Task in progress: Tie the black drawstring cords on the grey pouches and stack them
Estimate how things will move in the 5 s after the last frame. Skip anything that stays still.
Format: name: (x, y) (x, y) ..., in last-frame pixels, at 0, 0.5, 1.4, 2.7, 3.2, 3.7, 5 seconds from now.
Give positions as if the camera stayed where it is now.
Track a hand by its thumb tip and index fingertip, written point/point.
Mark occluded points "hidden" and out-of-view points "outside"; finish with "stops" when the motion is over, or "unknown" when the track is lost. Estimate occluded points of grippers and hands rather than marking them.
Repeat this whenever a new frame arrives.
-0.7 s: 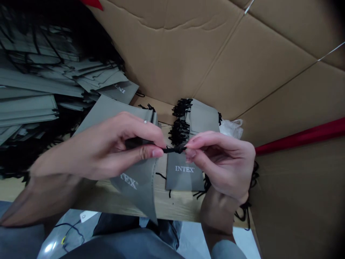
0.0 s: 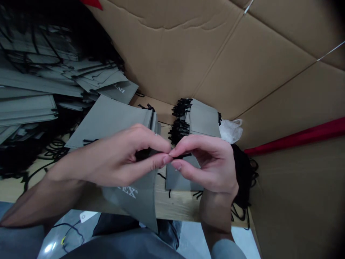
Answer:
grey INTEX drawstring pouch: (132, 189) (111, 206) (98, 208) (127, 195) (168, 193) (204, 190) (167, 157)
left hand: (170, 161)/(154, 175) (171, 154)/(145, 176) unknown
right hand: (170, 170)/(172, 157) (173, 170)/(179, 144) (183, 142)/(182, 151) (171, 157)/(174, 141) (202, 139)/(204, 123) (218, 155)/(213, 158) (186, 149)/(186, 141)

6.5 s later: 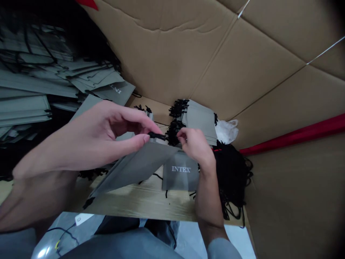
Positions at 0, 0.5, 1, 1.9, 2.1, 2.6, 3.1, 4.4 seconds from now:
grey INTEX drawstring pouch: hidden (139, 165) (132, 166) (155, 167) (146, 159) (153, 159) (150, 155) (146, 166)
grey INTEX drawstring pouch: (181, 170) (181, 170) (174, 169) (179, 174) stops
right hand: (181, 141)/(176, 141) (161, 153)/(163, 147) (167, 154)/(167, 151) (173, 144)/(169, 142) (175, 144)/(174, 144) (174, 148)/(172, 146) (176, 151)/(170, 151) (176, 160)/(170, 168)

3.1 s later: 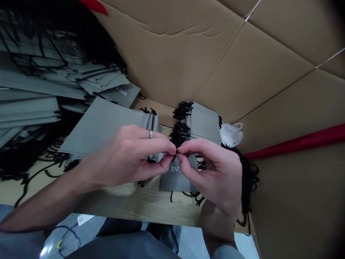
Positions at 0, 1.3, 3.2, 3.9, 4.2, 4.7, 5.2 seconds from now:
grey INTEX drawstring pouch: (156, 158) (154, 170) (132, 212) (157, 177) (144, 198) (154, 212) (162, 209)
left hand: (169, 153)/(172, 160) (172, 171)/(166, 173) (172, 158)/(162, 173) (176, 129)/(154, 154) (176, 127)/(145, 155) (166, 125)/(145, 155) (174, 127)/(151, 156)
right hand: (182, 155)/(177, 155) (183, 164)/(179, 173) (173, 171)/(182, 163) (176, 158)/(179, 157) (171, 163)/(175, 164) (171, 162)/(177, 160) (175, 169)/(183, 152)

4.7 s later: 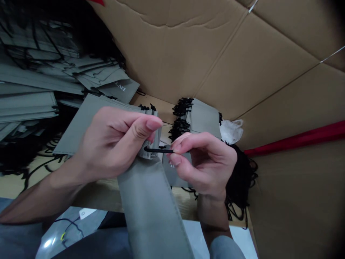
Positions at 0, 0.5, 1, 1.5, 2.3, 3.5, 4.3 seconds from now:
grey INTEX drawstring pouch: (151, 205) (159, 202) (154, 198) (151, 200) (158, 158) (171, 172) (123, 218)
left hand: (163, 118)/(142, 149) (172, 121)/(149, 151) (172, 120)/(151, 148) (171, 121)/(150, 148) (173, 152)/(179, 150) (178, 145)/(177, 158) (172, 164)/(161, 182)
right hand: (169, 157)/(175, 154) (174, 163)/(182, 146) (187, 151)/(194, 148) (170, 170)/(175, 141) (183, 148)/(173, 148) (187, 152)/(184, 138) (176, 171)/(183, 156)

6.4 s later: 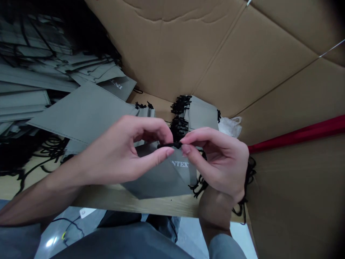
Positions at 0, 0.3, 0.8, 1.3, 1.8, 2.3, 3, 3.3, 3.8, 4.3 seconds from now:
grey INTEX drawstring pouch: (154, 175) (160, 171) (156, 186) (154, 176) (152, 180) (149, 175) (154, 182) (169, 167) (195, 165) (181, 141)
left hand: (173, 150)/(173, 151) (168, 148)/(168, 160) (167, 152)/(168, 167) (172, 148)/(177, 143) (168, 152)/(169, 154) (165, 142)/(169, 151) (173, 145)/(172, 149) (165, 156)/(164, 150) (168, 150)/(177, 153) (96, 91)/(95, 84)
right hand: (186, 146)/(182, 146) (175, 155)/(175, 149) (178, 157)/(181, 152) (188, 146)/(186, 145) (183, 152)/(180, 154) (172, 159)/(175, 142) (175, 148)/(182, 141) (205, 130)/(213, 128) (208, 156)/(210, 146) (220, 138)/(224, 133)

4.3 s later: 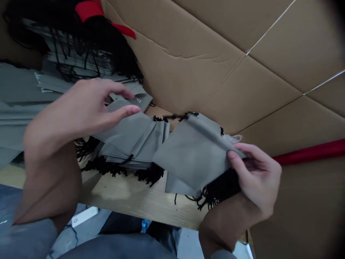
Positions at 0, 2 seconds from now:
grey INTEX drawstring pouch: (194, 153) (140, 135)
stack of grey drawstring pouches: (132, 142) (135, 149)
left hand: (140, 110)/(134, 102) (122, 115)/(124, 112)
right hand: (228, 153)/(231, 149) (168, 129)/(167, 118)

